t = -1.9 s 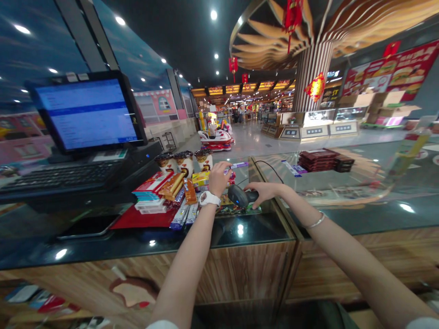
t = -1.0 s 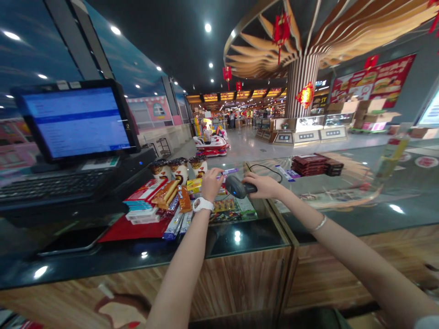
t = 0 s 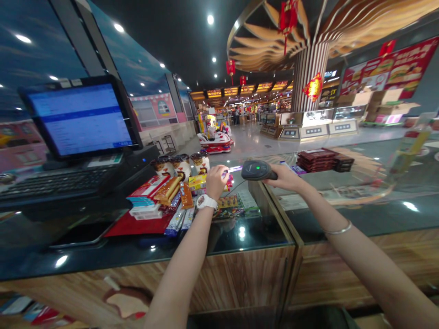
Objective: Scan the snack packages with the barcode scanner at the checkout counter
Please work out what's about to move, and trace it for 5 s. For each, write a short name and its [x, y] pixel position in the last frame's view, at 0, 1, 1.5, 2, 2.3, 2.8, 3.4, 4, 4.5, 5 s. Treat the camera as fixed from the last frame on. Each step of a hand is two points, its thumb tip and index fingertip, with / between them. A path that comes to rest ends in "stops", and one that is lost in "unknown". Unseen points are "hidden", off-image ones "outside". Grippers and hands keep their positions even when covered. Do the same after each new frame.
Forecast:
black handheld barcode scanner: [258, 171] [245, 185] [242, 196] stops
small purple snack bar: [235, 169] [235, 168] [238, 170] [241, 169] [247, 172] [266, 170] [299, 164] stops
left hand: [226, 173]/[229, 171] [226, 173]/[230, 171] [228, 174]/[231, 173] [232, 175]/[234, 172] [238, 176]/[241, 174] [256, 174]/[258, 171] [287, 166]/[293, 163] [289, 167]/[293, 159] [295, 177]/[293, 170] [296, 177]/[294, 170]
right hand: [263, 181]/[260, 177] [254, 195]/[249, 187] [250, 207]/[244, 193] [252, 181]/[247, 173] [254, 178]/[250, 170] [269, 175]/[266, 171] [305, 171]/[299, 168] [301, 166]/[301, 163] [297, 166]/[297, 166] [302, 169]/[295, 167]

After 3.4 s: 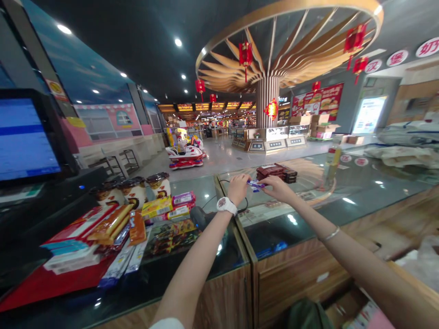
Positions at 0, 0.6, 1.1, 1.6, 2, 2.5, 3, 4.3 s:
left hand: [247, 185]/[252, 182] [251, 185]/[254, 177] [257, 194]/[256, 187] [257, 193]/[256, 187] [257, 194]/[257, 187] [255, 191]/[253, 182] [240, 196]/[237, 182] [137, 257]/[136, 239]
right hand: [263, 189]/[257, 186] [260, 183]/[261, 180] [258, 183]/[259, 183] [262, 185]/[257, 183] [264, 186]/[256, 183] [263, 185]/[257, 178] [245, 196]/[243, 184] [159, 235]/[138, 230]

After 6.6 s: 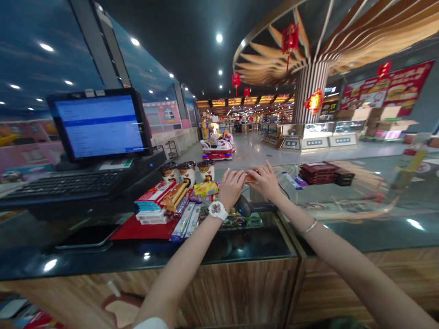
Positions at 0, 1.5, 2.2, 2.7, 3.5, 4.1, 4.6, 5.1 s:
black handheld barcode scanner: [247, 207] [247, 207] [247, 207] [247, 207] [246, 204] [262, 179] stops
orange snack packet: [248, 178] [247, 181] [250, 181] [242, 178] [243, 181] [236, 177] stops
left hand: [243, 183]/[247, 174] [236, 187]/[244, 181] [237, 187]/[245, 181] [232, 184]/[239, 177] [233, 187]/[239, 180] [229, 184]/[232, 179] stops
right hand: [248, 181]/[245, 174] [254, 177]/[255, 178] [253, 175]/[255, 179] [257, 183]/[253, 174] [258, 214]/[248, 204] [266, 189]/[263, 182] [270, 187]/[269, 185] [269, 188]/[268, 186]

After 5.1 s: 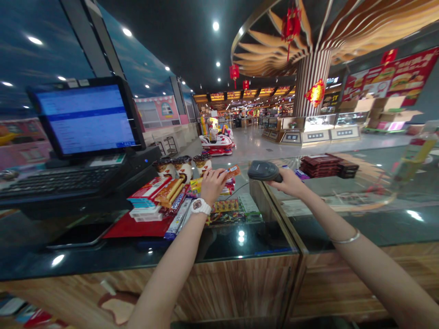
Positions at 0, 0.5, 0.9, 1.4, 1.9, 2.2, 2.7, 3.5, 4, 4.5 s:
black handheld barcode scanner: [264, 172] [253, 182] [243, 196] [242, 201] [250, 193] stops
orange snack packet: [233, 172] [234, 171] [235, 171] [238, 172] [249, 177] [255, 182] [276, 179] [332, 175] [337, 179] [335, 178]
left hand: [226, 178]/[228, 173] [227, 178]/[229, 172] [227, 178]/[230, 171] [229, 180]/[233, 172] [240, 183]/[243, 182] [248, 187]/[251, 187] [265, 184]/[273, 181] [323, 183]/[326, 177] [333, 187]/[330, 180] [338, 187]/[333, 184]
right hand: [268, 182]/[267, 180] [257, 195]/[255, 183] [252, 207]/[245, 193] [249, 207]/[244, 193] [254, 189]/[249, 174] [256, 186]/[249, 181] [276, 186]/[271, 181] [333, 182]/[324, 174] [343, 183]/[333, 178] [344, 185]/[335, 177]

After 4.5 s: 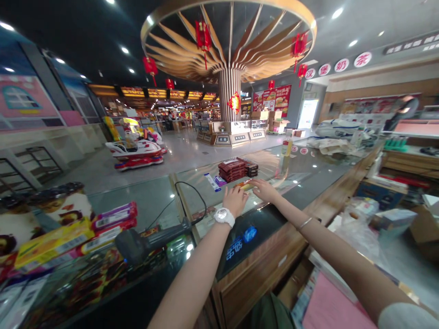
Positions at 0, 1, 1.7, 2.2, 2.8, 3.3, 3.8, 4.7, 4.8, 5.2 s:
long white and blue snack packet: [24, 302] [24, 302] [24, 302] [24, 302] [24, 302] outside outside [71, 262] [92, 246] [142, 208]
left hand: [248, 194]/[246, 191] [244, 192]/[239, 187] [240, 199]/[236, 189] [185, 236]/[182, 215] outside/[5, 327] outside outside [11, 320]/[39, 291] [41, 293]/[66, 268] [120, 227]/[130, 216]
right hand: [253, 189]/[247, 183] [246, 191]/[242, 183] [244, 193]/[239, 181] [202, 223]/[193, 201] [71, 322]/[7, 319] [40, 327]/[1, 324] outside [79, 266]/[66, 261] [96, 250]/[89, 245] [138, 216]/[136, 208]

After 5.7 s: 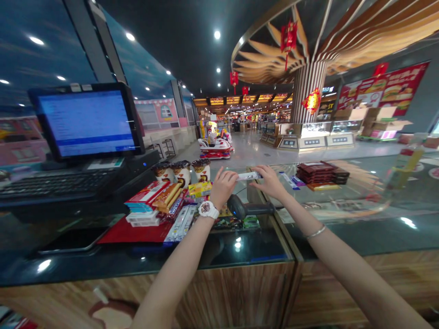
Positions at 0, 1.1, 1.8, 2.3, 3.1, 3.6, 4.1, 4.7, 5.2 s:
black handheld barcode scanner: [241, 207] [241, 207] [240, 207] [248, 187] [256, 181] [255, 181] [246, 193] [239, 210] [238, 211]
long white and blue snack packet: [247, 176] [244, 175] [243, 177] [237, 172] [233, 173] [233, 172] [237, 173] [242, 176] [245, 179]
left hand: [235, 182]/[240, 179] [230, 182]/[235, 180] [231, 182]/[235, 181] [226, 179]/[229, 177] [222, 180]/[226, 178] [222, 180]/[226, 177] [226, 179]/[229, 178] [229, 182]/[234, 179] [237, 184]/[241, 181]
right hand: [251, 182]/[250, 171] [256, 193]/[254, 180] [250, 219]/[245, 207] [254, 199]/[251, 190] [260, 191]/[257, 182] [258, 191]/[255, 182] [253, 205]/[249, 196] [247, 222]/[240, 208] [254, 190]/[250, 181]

